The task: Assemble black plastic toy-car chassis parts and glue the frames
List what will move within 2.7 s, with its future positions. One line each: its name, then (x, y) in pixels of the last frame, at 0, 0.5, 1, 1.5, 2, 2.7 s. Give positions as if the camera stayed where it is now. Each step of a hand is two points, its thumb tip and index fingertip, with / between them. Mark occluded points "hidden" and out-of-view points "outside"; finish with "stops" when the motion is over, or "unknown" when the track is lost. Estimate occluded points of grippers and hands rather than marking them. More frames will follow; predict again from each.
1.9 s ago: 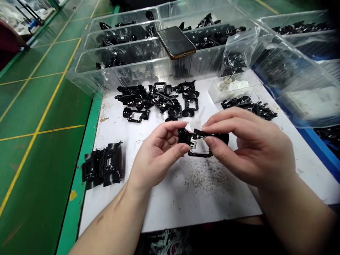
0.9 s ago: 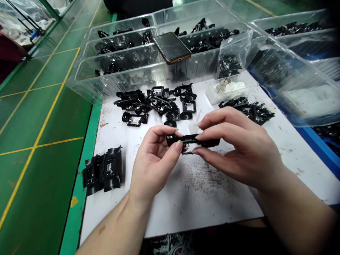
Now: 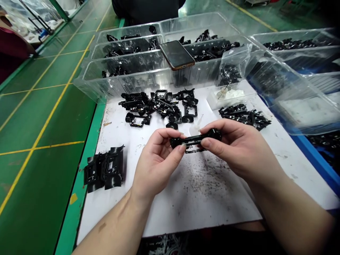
black toy-car chassis frame: (194, 142) (193, 143) (189, 147) (206, 173) (196, 150) (193, 151)
left hand: (187, 147)/(181, 136) (186, 145)/(181, 137) (185, 146)/(183, 135) (196, 156)/(201, 151) (200, 165)/(188, 128) (196, 164)/(201, 139)
right hand: (197, 145)/(199, 134) (197, 145)/(201, 128) (201, 153)/(202, 130) (213, 182)/(209, 171) (196, 143)/(199, 136) (194, 146)/(199, 127)

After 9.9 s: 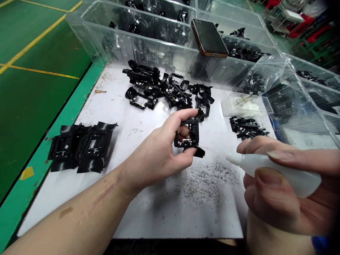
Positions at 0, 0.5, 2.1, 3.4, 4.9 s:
black toy-car chassis frame: (189, 137) (192, 135) (197, 143) (193, 141) (216, 173)
white glue bottle: (277, 148) (279, 132) (212, 129) stops
thin metal pick: hidden hidden (285, 142) (276, 161) hidden
left hand: (192, 150)/(197, 112) (193, 152)/(196, 115) (196, 161)/(206, 124) (197, 157)/(202, 118) (213, 188)/(235, 152)

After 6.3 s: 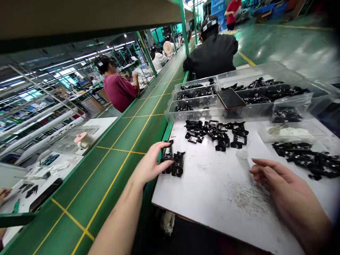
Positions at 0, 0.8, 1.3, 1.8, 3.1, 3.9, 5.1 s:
white glue bottle: (242, 156) (242, 156) (242, 156) (242, 156) (272, 153) (278, 155) (270, 151)
black toy-car chassis frame: (239, 139) (239, 139) (239, 139) hidden (240, 155) (250, 168) (168, 160)
left hand: (175, 162)/(173, 147) (164, 160)/(165, 150) (226, 170)/(236, 169) (215, 162)/(217, 164) (240, 155)/(238, 149) (240, 163)/(248, 159) (169, 152)/(167, 149)
right hand: (263, 166)/(255, 162) (250, 147)/(241, 140) (250, 137)/(247, 135) unknown

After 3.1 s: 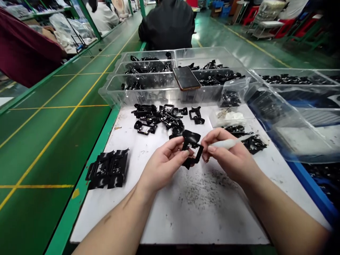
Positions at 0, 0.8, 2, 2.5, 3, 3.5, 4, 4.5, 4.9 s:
white glue bottle: (223, 145) (227, 145) (218, 139) (218, 141) (215, 139) (208, 140) (204, 134) (201, 135) (198, 135)
black toy-car chassis frame: (191, 149) (200, 164) (97, 168) (101, 166) stops
black toy-car chassis frame: hidden hidden hidden hidden (176, 129) (180, 129) (167, 130) (180, 147) (172, 171)
black toy-car chassis frame: hidden hidden hidden hidden hidden hidden (179, 135) (186, 156) (186, 163)
left hand: (191, 150)/(190, 142) (190, 160)/(199, 156) (92, 158)/(93, 152) (182, 141)/(180, 132) (181, 142)/(176, 130) (182, 136)/(179, 122) (167, 134)/(166, 127) (173, 169)/(180, 166) (153, 195)/(164, 193)
right hand: (206, 148)/(208, 145) (204, 144)/(201, 145) (206, 138)/(205, 140) (205, 139)/(202, 140) (203, 139)/(202, 139) (197, 138)/(199, 140) (195, 140)/(199, 131) (193, 162)/(191, 145) (185, 173)/(182, 159)

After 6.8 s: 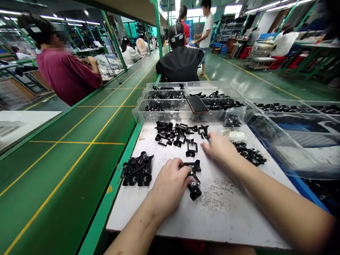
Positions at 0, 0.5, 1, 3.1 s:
black toy-car chassis frame: (191, 147) (193, 147) (196, 165) (205, 154)
left hand: (190, 177)/(190, 172) (192, 154)/(198, 149) (196, 170)/(186, 150) (201, 155)/(196, 148)
right hand: (204, 142)/(208, 138) (212, 150)/(211, 148) (210, 176)/(208, 165) unknown

